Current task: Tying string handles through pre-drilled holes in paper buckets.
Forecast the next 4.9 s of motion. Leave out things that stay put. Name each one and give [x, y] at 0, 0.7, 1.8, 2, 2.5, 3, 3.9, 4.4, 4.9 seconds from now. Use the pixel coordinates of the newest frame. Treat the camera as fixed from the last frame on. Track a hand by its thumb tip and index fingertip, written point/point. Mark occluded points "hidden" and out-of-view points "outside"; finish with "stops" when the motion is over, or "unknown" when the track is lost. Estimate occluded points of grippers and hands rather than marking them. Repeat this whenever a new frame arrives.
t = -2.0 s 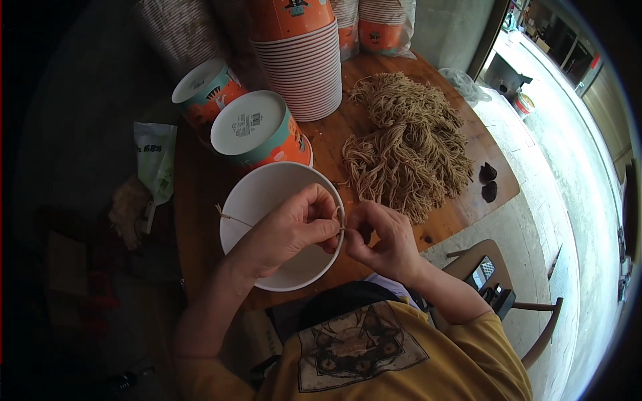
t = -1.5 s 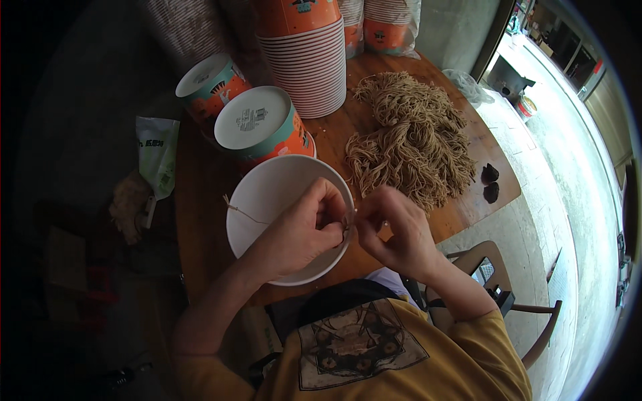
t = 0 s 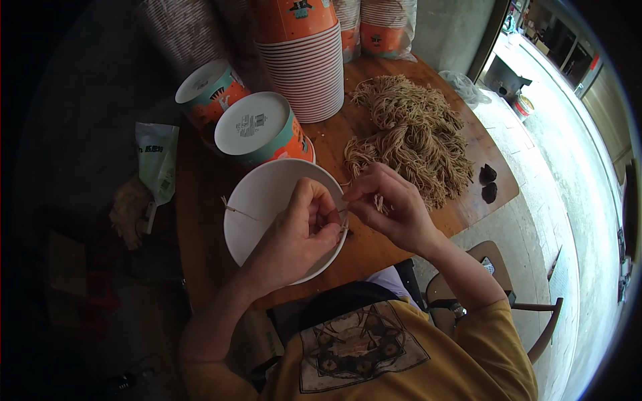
paper bucket with white interior: [285, 221] [283, 217] [287, 215] [289, 214] [292, 209] stops
tan twine string: [291, 221] [289, 217] [289, 219] [292, 218] [295, 209] [296, 208] [298, 201] [299, 202] [297, 207]
left hand: [338, 227]/[326, 208] [332, 224]/[323, 204] [332, 235]/[334, 210] [335, 235]/[333, 212] [343, 225]/[339, 218] [338, 220]/[331, 211] [342, 222]/[336, 212] [342, 219]/[343, 221] [341, 211]/[340, 217]
right hand: [355, 203]/[351, 194] [348, 229]/[351, 214] [348, 228]/[357, 223] [352, 222]/[357, 223] [352, 222]/[355, 220] [356, 224]/[359, 214] [358, 215]/[361, 204] [356, 212]/[358, 213] [361, 215]/[356, 216]

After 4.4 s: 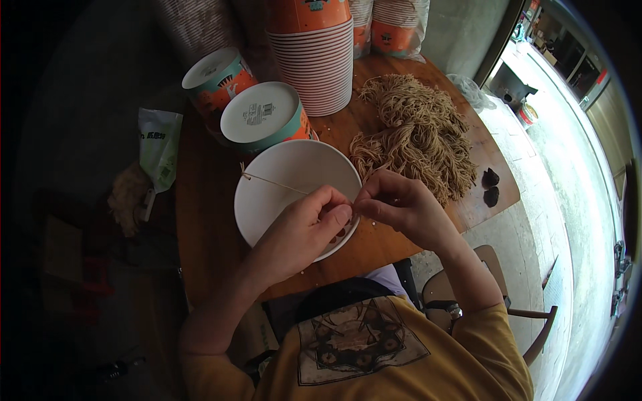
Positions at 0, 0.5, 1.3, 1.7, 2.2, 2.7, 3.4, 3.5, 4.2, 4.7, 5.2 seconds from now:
paper bucket with white interior: [297, 202] [297, 202] [299, 198] [303, 196] [303, 197] [306, 199] [311, 201] [311, 200] [309, 202] [314, 204] [318, 204]
tan twine string: [304, 193] [302, 198] [304, 192] [320, 173] [311, 180] [310, 195] [313, 202] [314, 202] [313, 202] [317, 207] [319, 199]
left hand: [346, 213]/[347, 216] [346, 205]/[344, 212] [337, 212]/[346, 200] [336, 212]/[338, 206] [359, 198]/[367, 202] [364, 198]/[373, 204] [365, 198]/[376, 203] [364, 197]/[376, 201] [364, 214]/[368, 196] [361, 214]/[361, 186] [366, 216]/[361, 195]
right hand: [361, 207]/[362, 208] [366, 210]/[361, 211] [377, 203]/[369, 194] [371, 198]/[357, 186] [340, 187]/[329, 180] [376, 154]/[373, 144] [375, 220]/[378, 220] [374, 224]/[379, 222] [380, 216]/[386, 199] [383, 214]/[383, 208] [377, 212]/[379, 206]

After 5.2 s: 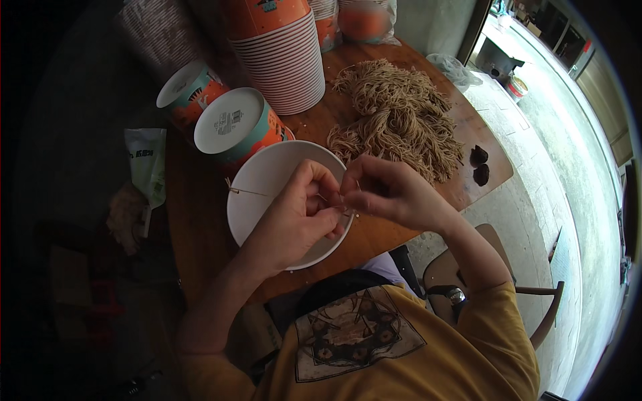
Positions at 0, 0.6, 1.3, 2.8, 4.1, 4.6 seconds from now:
paper bucket with white interior: [290, 205] [291, 197] [290, 197] [295, 199] [300, 199] [302, 199]
tan twine string: [291, 198] [292, 190] [290, 188] [297, 188] [304, 182] [304, 189]
left hand: [340, 211]/[333, 189] [330, 218]/[329, 202] [338, 206]/[334, 197] [351, 205]/[341, 186] [355, 215]/[345, 189] [346, 219]/[347, 210]
right hand: [351, 205]/[354, 198] [350, 209]/[355, 202] [353, 213]/[355, 203] [372, 196]/[366, 203] [370, 199]/[365, 204] [370, 204]/[365, 203]

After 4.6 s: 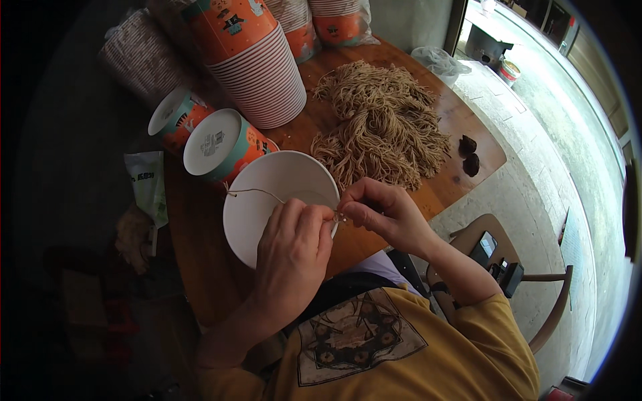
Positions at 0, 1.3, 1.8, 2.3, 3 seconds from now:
left hand: [325, 226]/[323, 217] [330, 225]/[316, 218] [324, 224]/[318, 221] [321, 226]/[315, 221] [316, 229]/[309, 225]
right hand: [346, 209]/[344, 208] [338, 236]/[336, 218] [350, 229]/[351, 220] [358, 225]/[359, 215] [362, 227]/[360, 219]

